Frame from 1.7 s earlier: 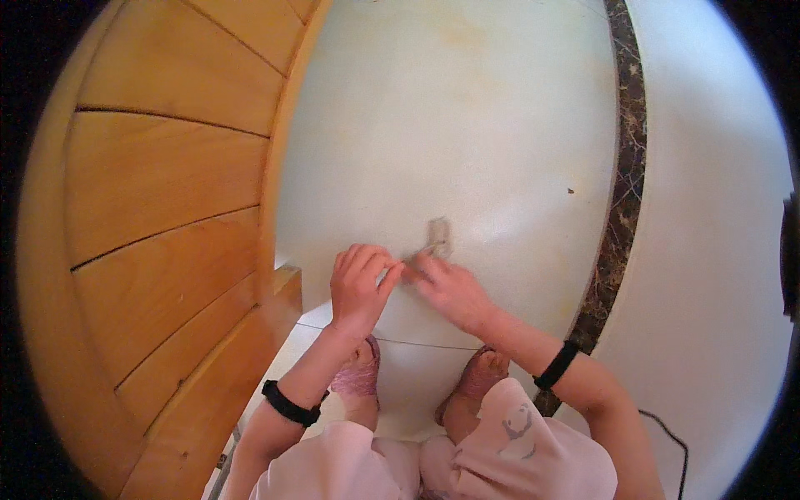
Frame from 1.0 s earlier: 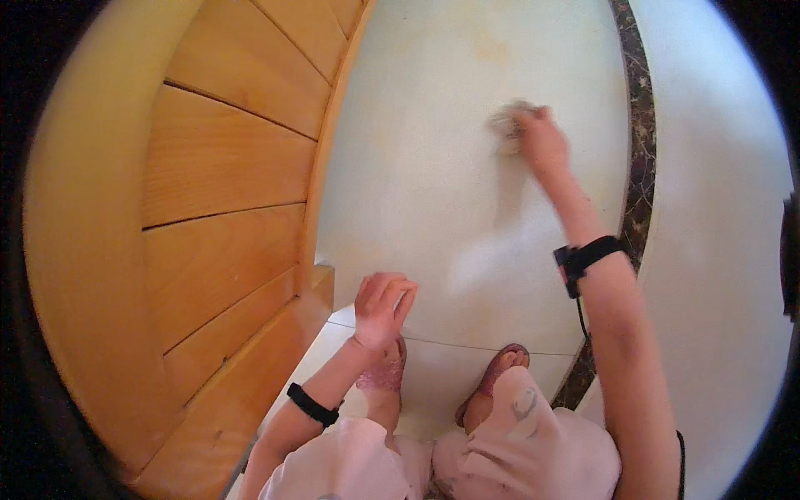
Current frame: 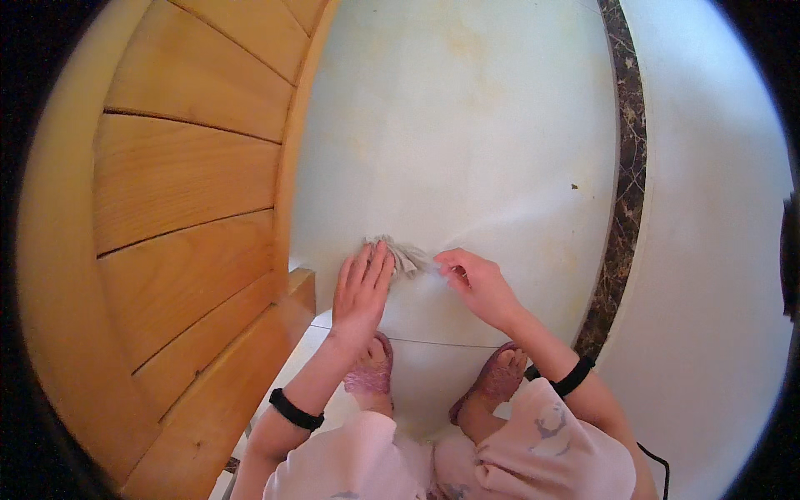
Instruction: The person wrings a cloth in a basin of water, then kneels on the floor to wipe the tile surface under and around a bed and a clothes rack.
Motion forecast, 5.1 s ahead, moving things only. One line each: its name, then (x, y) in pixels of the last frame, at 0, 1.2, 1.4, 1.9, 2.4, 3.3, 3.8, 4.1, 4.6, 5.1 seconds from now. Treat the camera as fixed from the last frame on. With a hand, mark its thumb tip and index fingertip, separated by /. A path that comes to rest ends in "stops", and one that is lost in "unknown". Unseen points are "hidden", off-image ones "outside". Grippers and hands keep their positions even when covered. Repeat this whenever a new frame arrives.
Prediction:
grey cleaning cloth: (400, 257) (466, 168) (502, 190) (553, 240) (556, 195) (581, 114) (560, 92) (563, 239) (556, 219) (496, 280)
left hand: (380, 286)/(389, 255) (451, 173)/(467, 147) (488, 193)/(496, 164) (536, 256)/(556, 228) (546, 192)/(551, 188) (577, 103)/(591, 104) (545, 85)/(555, 85) (538, 262)/(553, 266) (545, 226)/(562, 230) (482, 269)/(498, 281)
right hand: (452, 272)/(444, 259) (540, 180)/(534, 163) (509, 189)/(505, 156) (593, 234)/(589, 225) unknown

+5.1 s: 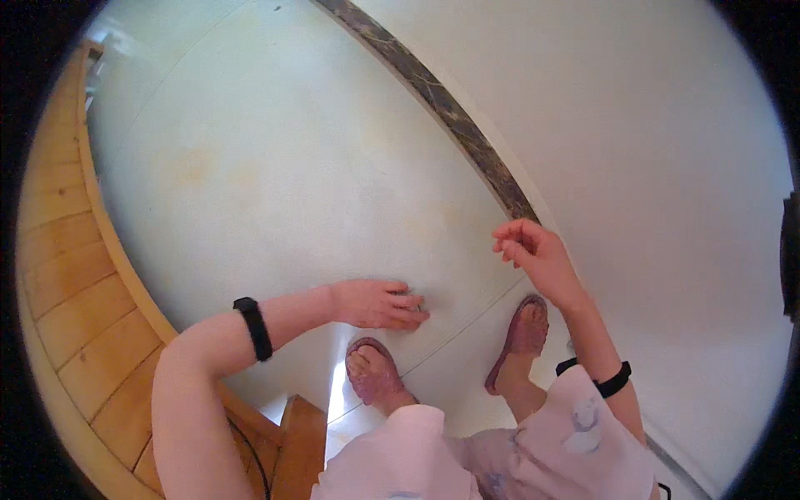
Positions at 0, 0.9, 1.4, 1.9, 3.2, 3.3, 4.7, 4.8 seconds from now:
grey cleaning cloth: (416, 304) (316, 86) (349, 124) (323, 147) (374, 226) (370, 225) (365, 60) (337, 24)
left hand: (395, 306)/(419, 303) (313, 100)/(318, 83) (320, 96)/(346, 99) (253, 161)/(260, 153) (265, 132)/(270, 124) (259, 139)/(263, 130) (264, 205)/(262, 188) (283, 212)/(281, 198)
right hand: (504, 245)/(496, 238) (457, 202)/(447, 197) (374, 144)/(377, 110) (353, 118)/(344, 110) (399, 244)/(369, 246) (392, 239)/(366, 241) (382, 60)/(358, 58) (347, 26)/(323, 21)

